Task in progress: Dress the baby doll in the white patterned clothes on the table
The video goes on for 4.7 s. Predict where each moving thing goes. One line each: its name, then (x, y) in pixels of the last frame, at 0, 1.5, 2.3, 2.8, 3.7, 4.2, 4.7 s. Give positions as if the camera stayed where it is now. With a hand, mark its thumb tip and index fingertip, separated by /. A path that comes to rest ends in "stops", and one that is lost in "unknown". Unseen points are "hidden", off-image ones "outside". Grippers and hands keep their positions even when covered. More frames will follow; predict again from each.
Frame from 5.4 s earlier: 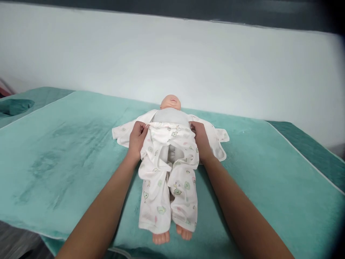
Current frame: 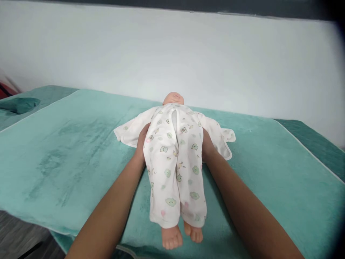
white patterned baby pants: (175, 158) (171, 181) (174, 180) (175, 168) (178, 174) (176, 183) (176, 183)
white patterned baby shirt: (208, 128) (208, 128) (208, 128) (208, 128) (208, 128) (204, 134) (190, 132)
left hand: (154, 127)/(158, 127) (166, 232)/(164, 221) (151, 175)/(153, 164) (163, 162)/(166, 150) (154, 158)/(155, 161) (129, 149)/(127, 143) (130, 147)/(130, 141)
right hand: (191, 127)/(189, 126) (173, 216)/(171, 218) (201, 238)/(202, 242) (189, 165)/(186, 162) (191, 171)/(187, 169) (217, 149)/(223, 146) (197, 140)/(193, 131)

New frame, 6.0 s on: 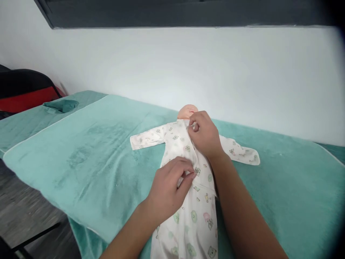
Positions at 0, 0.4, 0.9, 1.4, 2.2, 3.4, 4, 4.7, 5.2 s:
white patterned baby shirt: (182, 150) (186, 153) (186, 153) (187, 153) (187, 154) (187, 155) (186, 152) (189, 154) (189, 153)
left hand: (190, 173)/(193, 176) (178, 121)/(180, 121) (172, 124)/(174, 121) (192, 120)/(191, 123) (192, 119)/(191, 121) (188, 120)/(190, 121) (189, 136)/(195, 133) (194, 131)/(194, 132) (194, 132)/(193, 134)
right hand: (195, 129)/(191, 126) (191, 125)/(198, 128) (198, 123)/(197, 126) (197, 120)/(194, 121) (196, 120)/(194, 121) (191, 123)/(191, 122) (191, 135)/(201, 142) (194, 123)/(202, 131) (194, 124)/(201, 131)

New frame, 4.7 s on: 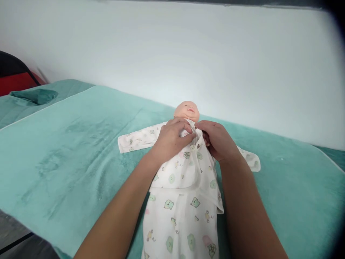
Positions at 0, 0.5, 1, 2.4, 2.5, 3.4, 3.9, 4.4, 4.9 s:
left hand: (194, 135)/(194, 136) (194, 135)/(193, 138) (192, 131)/(191, 136) (192, 131)/(192, 137) (192, 131)/(191, 138) (190, 133)/(192, 139) (189, 133)/(190, 140) (193, 133)/(189, 140) (188, 152)/(190, 152)
right hand: (195, 125)/(204, 134) (195, 126)/(202, 134) (196, 126)/(205, 135) (189, 138)/(192, 130) (189, 139)/(191, 130) (189, 140)/(190, 129) (192, 132)/(190, 130) (198, 140)/(208, 149) (186, 145)/(206, 161)

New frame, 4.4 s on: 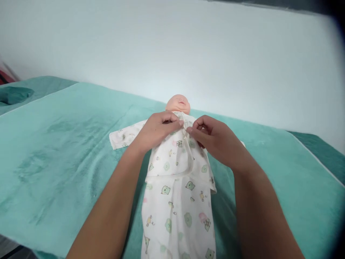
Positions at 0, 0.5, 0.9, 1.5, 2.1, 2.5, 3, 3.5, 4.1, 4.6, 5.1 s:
left hand: (185, 121)/(182, 129) (181, 139)/(183, 140) (188, 138)/(183, 140) (189, 136)/(182, 141) (188, 140)/(179, 145) (179, 142)/(176, 146) (178, 139)/(177, 144) (179, 137)/(177, 141) (180, 136)/(179, 140) (185, 139)/(188, 140) (183, 138)/(178, 140)
right hand: (190, 127)/(199, 135) (179, 133)/(198, 146) (192, 141)/(195, 143) (192, 134)/(189, 139) (185, 148)/(192, 140) (183, 150)/(192, 140) (182, 150)/(190, 141) (182, 146)/(190, 142) (184, 147)/(195, 142) (184, 148)/(187, 145) (180, 148)/(189, 144)

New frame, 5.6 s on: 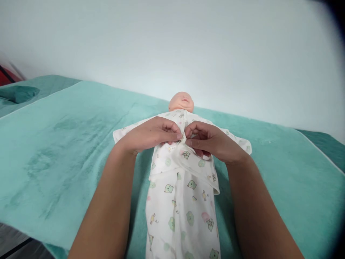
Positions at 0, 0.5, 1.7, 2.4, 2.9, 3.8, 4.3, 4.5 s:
white patterned baby shirt: (182, 147) (182, 149) (181, 147) (182, 146) (184, 148) (186, 155) (180, 147) (180, 149)
left hand: (183, 137)/(178, 144) (183, 139)/(179, 145) (181, 134)/(184, 133) (186, 134)/(186, 139) (174, 141)/(173, 149) (142, 183)/(143, 184) (146, 178)/(146, 177) (148, 177)/(146, 179)
right hand: (186, 142)/(189, 139) (182, 143)/(190, 137) (185, 140)/(193, 134) (188, 138)/(192, 134) (190, 134)/(192, 137) (219, 198)/(216, 192) (183, 176)/(173, 168) (186, 179)/(181, 179)

